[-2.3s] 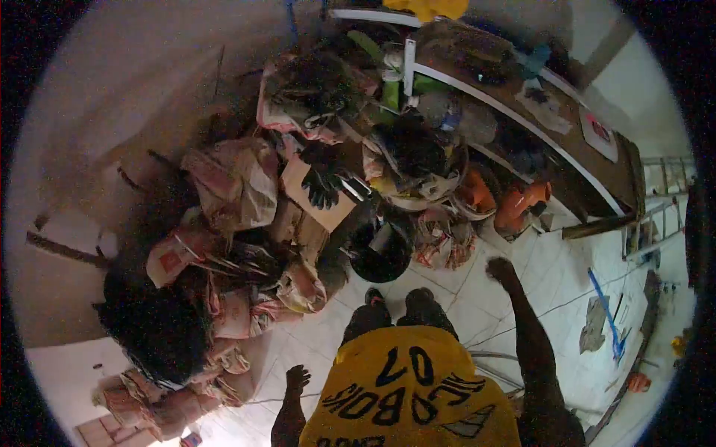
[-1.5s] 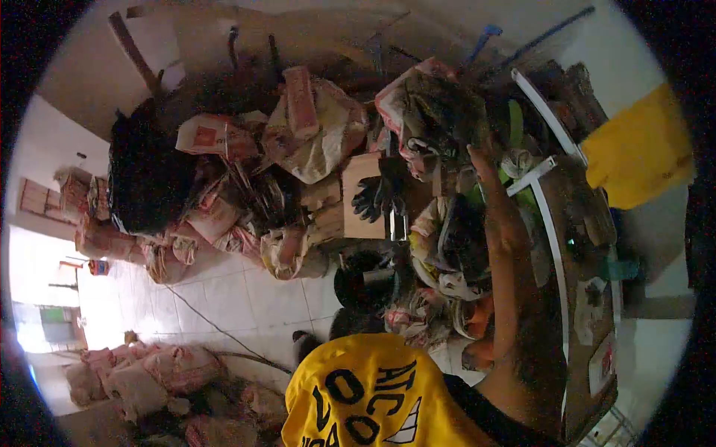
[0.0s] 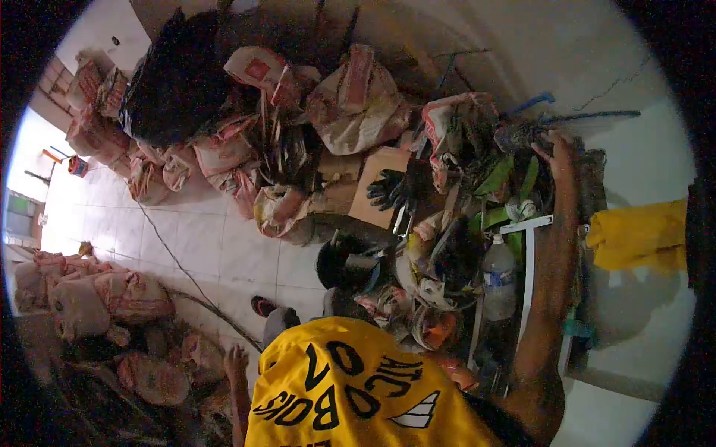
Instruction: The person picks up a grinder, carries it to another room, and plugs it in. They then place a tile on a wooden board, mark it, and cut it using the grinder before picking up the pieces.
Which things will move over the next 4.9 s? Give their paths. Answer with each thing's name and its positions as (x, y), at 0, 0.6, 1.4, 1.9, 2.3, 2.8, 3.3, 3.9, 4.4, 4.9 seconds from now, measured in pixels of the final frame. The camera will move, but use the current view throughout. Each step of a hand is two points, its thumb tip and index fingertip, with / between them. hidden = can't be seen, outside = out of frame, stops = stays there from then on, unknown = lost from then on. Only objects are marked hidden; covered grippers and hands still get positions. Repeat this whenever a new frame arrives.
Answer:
angle grinder with power cord: (521, 139) (201, 289) (95, 370) (76, 311) (68, 267) (65, 241) (48, 236) (32, 236) (28, 226) (20, 219)
left hand: (237, 339)/(238, 336) (183, 274)/(207, 259) (99, 365)/(98, 358) (77, 301)/(77, 304) (64, 263)/(66, 265) (67, 239)/(64, 241) (44, 240)/(47, 237) (31, 239)/(34, 234) (25, 233)/(28, 231) unknown
right hand: (554, 131)/(548, 131) (215, 315)/(215, 300) (95, 368)/(86, 360) (77, 292)/(73, 290) (61, 243)/(62, 245) (48, 223)/(50, 222) (49, 219)/(47, 220) (36, 204)/(36, 208) (24, 200)/(25, 202) (37, 166)/(39, 166)

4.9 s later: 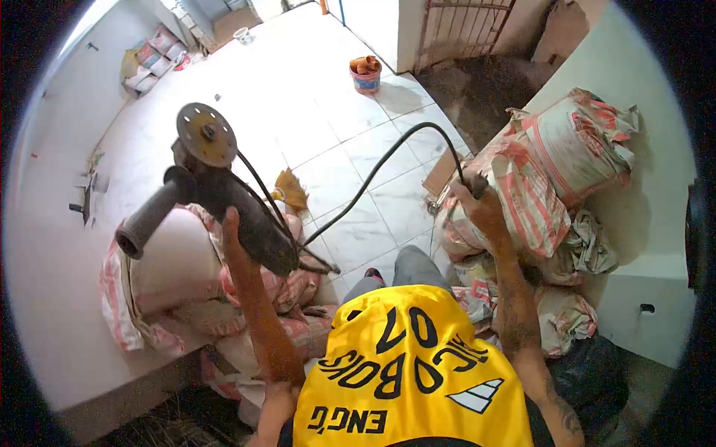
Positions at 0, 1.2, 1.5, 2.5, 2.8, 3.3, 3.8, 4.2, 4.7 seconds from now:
angle grinder with power cord: (229, 201) outside outside outside (525, 2) (551, 1) (562, 3) (572, 9) (575, 15)
left hand: (225, 211)/(245, 194) outside outside outside (516, 0)/outside (549, 3)/(547, 0) (562, 6)/(559, 3) (571, 12)/(569, 10) (577, 16)/(575, 18)
right hand: (453, 187)/(451, 189) outside outside (559, 8)/(558, 9) (586, 5)/(585, 5) (598, 11)/(598, 12) (600, 18)/(603, 22) (598, 20)/(594, 20) (589, 18)/(590, 20)

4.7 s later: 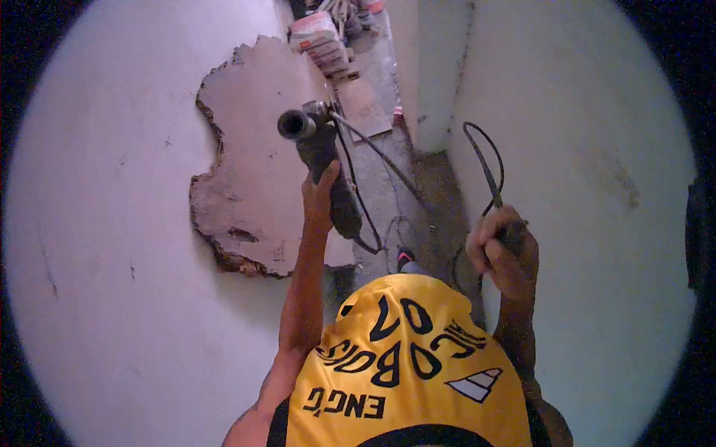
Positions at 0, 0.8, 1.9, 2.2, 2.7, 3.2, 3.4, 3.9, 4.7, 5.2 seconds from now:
angle grinder with power cord: (324, 162) (299, 76) (297, 66) (307, 93) (307, 92) (307, 92) (307, 90) (308, 92) (310, 97) (307, 98)
orange extension socket: (398, 115) (398, 115) (398, 115) (398, 115) (398, 115) (398, 115) (398, 115) (387, 113) (429, 207) (422, 194)
left hand: (336, 166)/(337, 169) (302, 73)/(306, 80) (298, 65)/(302, 69) (307, 92)/(313, 97) stops
right hand: (489, 250)/(491, 240) (456, 154)/(460, 160) (384, 129)/(390, 131) (371, 138)/(381, 139) (358, 128)/(374, 124) (372, 134)/(377, 135) (374, 130)/(376, 131) (383, 119)/(387, 120) (441, 243)/(444, 246) (432, 205)/(437, 207)

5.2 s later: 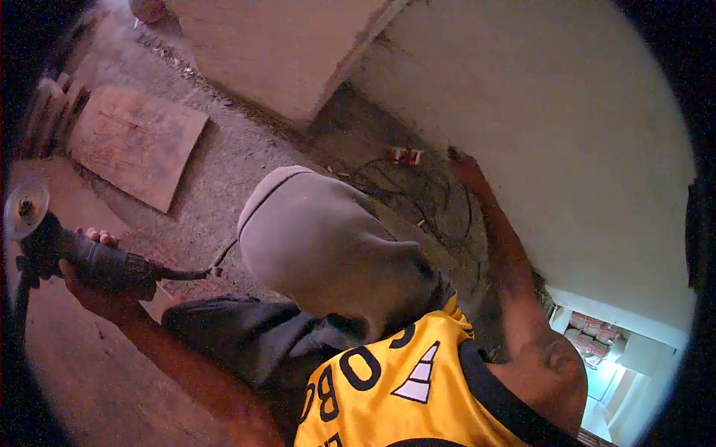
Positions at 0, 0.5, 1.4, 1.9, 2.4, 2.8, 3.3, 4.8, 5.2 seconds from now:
angle grinder with power cord: (73, 255) (70, 271) (65, 271) (61, 274) (66, 281) (61, 265) (73, 248) (141, 142) (149, 128)
orange extension socket: (405, 156) (405, 164) (417, 164) (414, 164) (411, 164) (433, 144) hidden hidden hidden
left hand: (66, 261)/(82, 228) (60, 282)/(74, 243) (56, 279)/(70, 242) (51, 283)/(67, 241) (55, 293)/(67, 252) (51, 278)/(67, 240) (65, 245)/(85, 229) (149, 291)/(137, 291) (172, 285)/(157, 290)
right hand: (449, 163)/(449, 158) (416, 185)/(416, 175) (428, 165)/(434, 162) (415, 158)/(426, 161) (407, 151)/(415, 153) (418, 137)/(426, 134) (384, 145)/(391, 136) (163, 153)/(169, 140) (163, 146)/(172, 133)

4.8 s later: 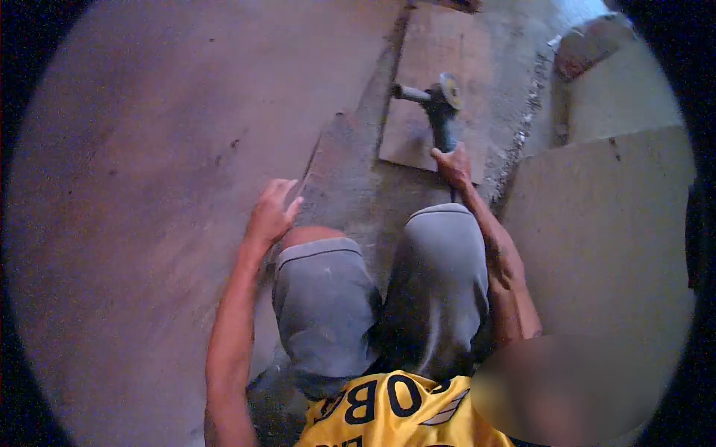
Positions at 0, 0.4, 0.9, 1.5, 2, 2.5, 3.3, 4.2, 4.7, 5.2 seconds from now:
angle grinder with power cord: (442, 117) (455, 117) (459, 123) (474, 137) (489, 151) (495, 157) (472, 126) (487, 125) (488, 136) (491, 136)
white tile with brown back: (333, 173) (328, 171) (334, 166) (391, 62) (436, 55) (434, 76) (438, 84) (433, 85) (437, 82) (443, 82)
left hand: (298, 197)/(293, 179) (309, 209)/(298, 192) (325, 240)/(316, 229) (371, 86)/(366, 81) (447, 68)/(440, 55) (464, 96)/(462, 87) (399, 94)/(385, 86) (392, 110)/(382, 102) (402, 136)/(394, 108) (419, 131)/(404, 101)
right hand: (436, 151)/(448, 151) (441, 144)/(454, 145) (440, 147)/(455, 147) (456, 154)/(468, 158) (468, 168)/(483, 168) (473, 171)/(489, 172) (455, 137)/(460, 146) (474, 133)/(476, 145) (474, 151)/(481, 159) (479, 150)/(485, 158)

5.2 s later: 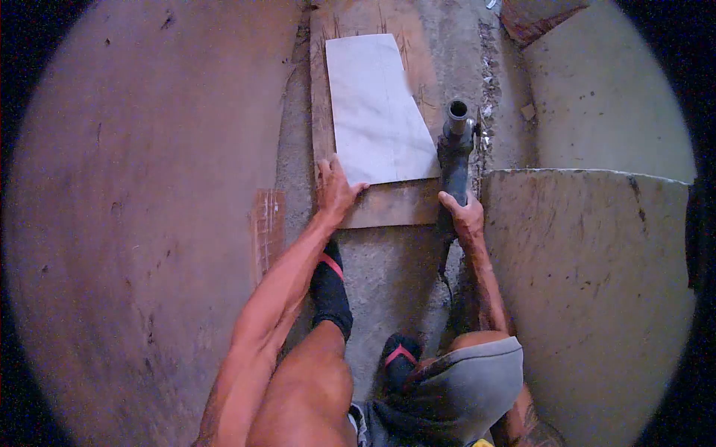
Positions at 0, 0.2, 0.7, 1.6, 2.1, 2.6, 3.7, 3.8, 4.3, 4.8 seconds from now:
angle grinder with power cord: (454, 165) (457, 164) (442, 167) (382, 102) (366, 69) (350, 60) (356, 51) stops
white tile with brown back: (376, 112) (377, 111) (398, 110) stops
left hand: (364, 186)/(334, 155) (362, 185)/(332, 154) (422, 163)/(419, 122) (351, 99)/(352, 67) (360, 49)/(354, 51) (366, 65)/(357, 71) (372, 48)/(363, 61) (371, 48)/(363, 60) (367, 53)/(367, 54) (364, 58)/(370, 50)
right hand: (442, 193)/(451, 193) (444, 194)/(453, 194) (437, 214)/(436, 207) (378, 143)/(387, 146) (356, 91)/(364, 102) (343, 93)/(365, 95) (353, 76)/(368, 79) stops

